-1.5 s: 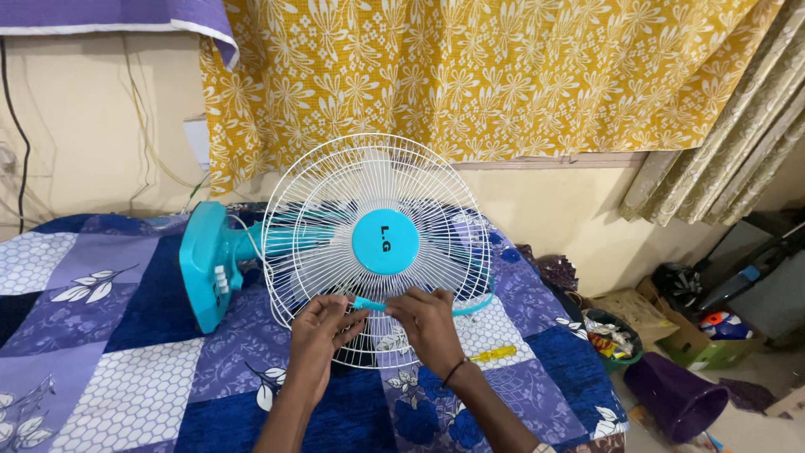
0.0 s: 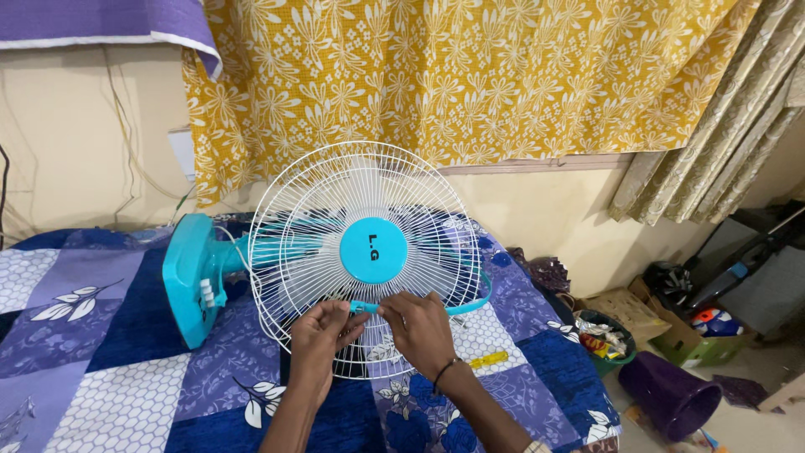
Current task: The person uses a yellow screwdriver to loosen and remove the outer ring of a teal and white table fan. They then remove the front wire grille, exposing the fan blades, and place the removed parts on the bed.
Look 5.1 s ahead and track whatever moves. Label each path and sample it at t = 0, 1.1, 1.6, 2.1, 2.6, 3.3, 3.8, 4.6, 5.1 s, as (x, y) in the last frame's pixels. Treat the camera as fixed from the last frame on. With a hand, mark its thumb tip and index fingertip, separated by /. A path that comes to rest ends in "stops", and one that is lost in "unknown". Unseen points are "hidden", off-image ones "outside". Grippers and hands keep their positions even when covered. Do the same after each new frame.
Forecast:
teal plastic fan rim ring: (415, 308) (430, 311) (432, 313) (433, 314) (399, 307) (402, 298) (410, 306) (399, 306) (396, 306)
left hand: (345, 303)/(353, 308) (350, 305)/(345, 294) (351, 300)/(333, 292) (355, 298)/(343, 288) (313, 293)/(313, 283) (364, 321)/(348, 290) (367, 298)/(364, 283) (357, 300)/(345, 279) (354, 302)/(344, 282)
right hand: (381, 308)/(382, 309) (363, 314)/(367, 302) (364, 313)/(369, 302) (371, 312)/(375, 301) (388, 310)/(393, 307) (400, 312)/(403, 309) (427, 335)/(433, 328) (473, 371)/(472, 366) (473, 361)/(474, 356)

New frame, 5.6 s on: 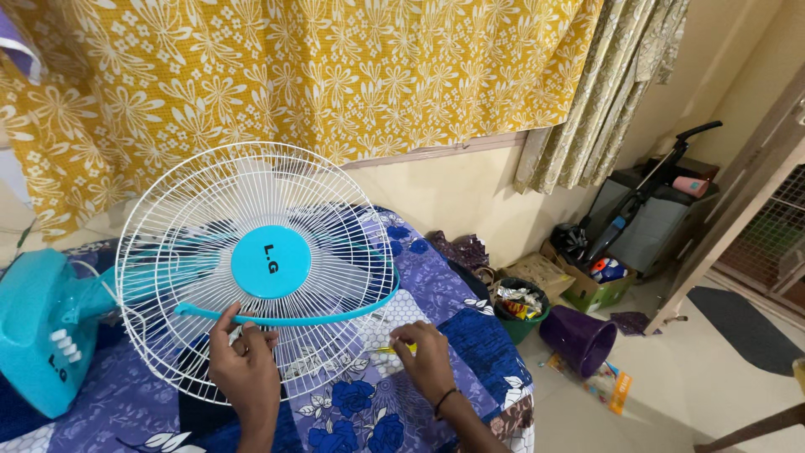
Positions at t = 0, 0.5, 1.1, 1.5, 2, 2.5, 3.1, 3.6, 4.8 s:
teal plastic fan rim ring: (302, 321) (312, 344) (308, 343) (332, 325) (353, 335) (361, 326) (345, 337) (291, 387) (301, 364)
yellow screwdriver: (399, 349) (360, 371) stops
left hand: (250, 324)/(238, 306) (250, 339)/(229, 329) (254, 348)/(174, 341) (117, 356)/(120, 353) (77, 314)/(45, 304) (155, 327)/(149, 321) (293, 337)/(277, 345) (141, 330)/(111, 293) (227, 346)/(177, 330)
right hand: (394, 342)/(395, 337) (382, 313)/(382, 325) (315, 335)/(306, 353) (338, 317)/(329, 325) (351, 327)/(346, 331) (360, 318)/(351, 327) (333, 340)/(324, 344) (398, 303)/(391, 305) (358, 338)/(373, 325)

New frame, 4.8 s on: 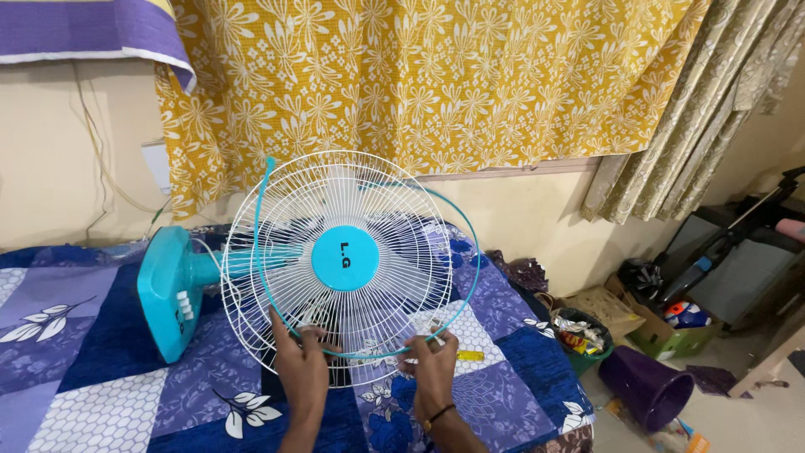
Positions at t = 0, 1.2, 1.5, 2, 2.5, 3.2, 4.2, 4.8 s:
teal plastic fan rim ring: (365, 355) (356, 289) (359, 306) (369, 295) (349, 305) (348, 329) (319, 303) (236, 310)
left hand: (307, 327)/(268, 307) (249, 322)/(230, 294) (254, 322)/(239, 296) (257, 320)/(243, 293) (251, 320)/(237, 295) (255, 318)/(242, 301) (228, 338)/(229, 328) (144, 398)/(146, 383)
right hand: (418, 340)/(431, 331) (468, 335)/(482, 318) (472, 315)/(468, 315) (486, 317)/(492, 300) (457, 309)/(458, 290) (439, 315)/(430, 285) (418, 311)/(427, 291) (343, 329)/(365, 295)

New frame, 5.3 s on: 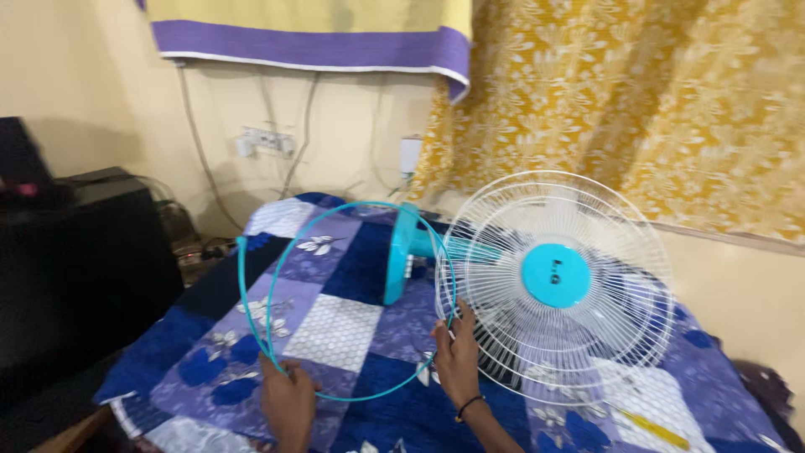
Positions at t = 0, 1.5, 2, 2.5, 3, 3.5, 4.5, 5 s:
teal plastic fan rim ring: (356, 301) (292, 324) (284, 319) (264, 320) (275, 331) (291, 342) (278, 327) (337, 331)
left hand: (296, 368)/(270, 350) (254, 378)/(236, 347) (252, 359)/(233, 346) (253, 359)/(236, 346) (261, 362)/(250, 349) (266, 348)/(252, 344) (364, 390)/(367, 382) (337, 386)/(353, 373)
right hand: (440, 321)/(458, 298) (366, 342)/(372, 316) (367, 358)/(367, 329) (363, 365)/(354, 355) (359, 409)/(372, 397) (381, 375)/(385, 373) (380, 383)/(390, 374) (360, 411)/(371, 403)

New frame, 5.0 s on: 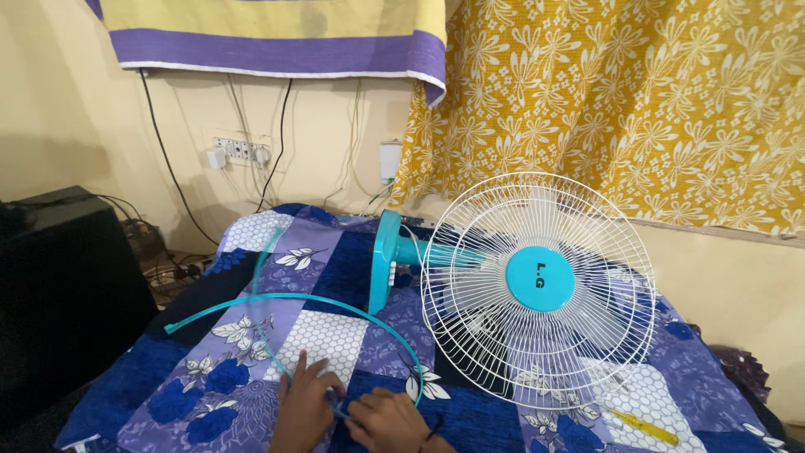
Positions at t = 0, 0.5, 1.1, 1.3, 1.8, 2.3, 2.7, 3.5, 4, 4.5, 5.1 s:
teal plastic fan rim ring: (321, 346) (301, 356) (260, 355) (258, 354) (304, 301) stops
white front wire grille with teal cap: (540, 278) (540, 278) (540, 278) (540, 278) (540, 278) (540, 278) (540, 278) (543, 284) (544, 266) (548, 250) (546, 253)
teal and white table fan: (450, 257) (450, 257) (450, 257) (450, 257) (450, 257) (450, 257) (450, 257) (463, 259) (466, 253) (473, 241) (477, 240)
left hand: (324, 402)/(340, 387) (268, 378)/(269, 355) (291, 364)/(290, 355) (312, 364)/(311, 354) (410, 345)/(405, 321) (513, 345)/(508, 319) (464, 322)/(423, 304) (389, 300)/(360, 286) (393, 301)/(371, 294) (402, 288)/(382, 281) (404, 288)/(378, 275)
right hand: (348, 428)/(359, 418) (375, 421)/(369, 398) (336, 423)/(334, 408) (344, 424)/(341, 399) (454, 374)/(452, 363) (597, 376)/(593, 368) (638, 363)/(671, 360) (630, 349)/(631, 360) (629, 336)/(630, 351) (627, 315)/(623, 327) (625, 316)/(622, 326)

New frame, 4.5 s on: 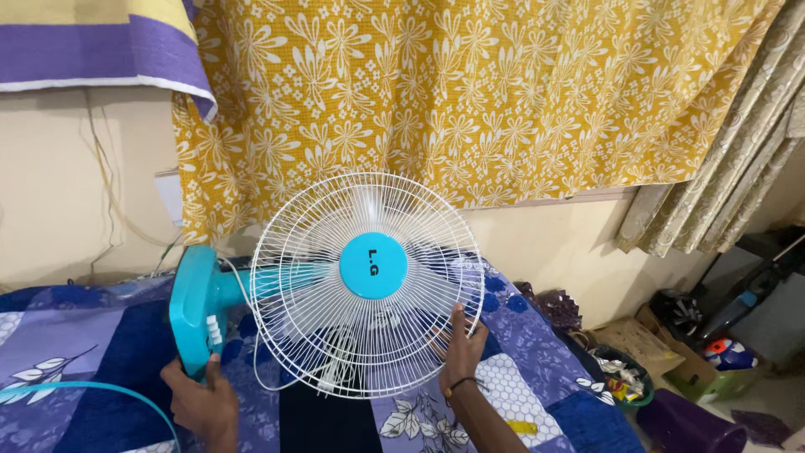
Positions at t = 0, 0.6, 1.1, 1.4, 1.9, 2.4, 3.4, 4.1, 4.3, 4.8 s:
white front wire grille with teal cap: (374, 266) (374, 268) (371, 276) (376, 275) (378, 251) (377, 254) (357, 279) (335, 346) (350, 365) (350, 400)
teal and white table fan: (283, 281) (287, 277) (284, 273) (289, 275) (298, 260) (296, 263) (311, 301) stops
left hand: (216, 356)/(183, 358) (222, 353)/(180, 348) (291, 358)/(258, 355) (334, 359)/(264, 356) (336, 324)/(274, 314) (330, 327)/(272, 320) (323, 374)/(298, 354) (214, 347)/(272, 319) (180, 382)/(257, 342) (192, 406)/(210, 382)
right hand: (459, 308)/(461, 318) (458, 309)/(460, 317) (457, 318)/(461, 327) (457, 316)/(459, 325) (450, 296)/(450, 305) (447, 304)/(448, 314) (469, 329)/(486, 324) (431, 432)/(465, 409) outside outside

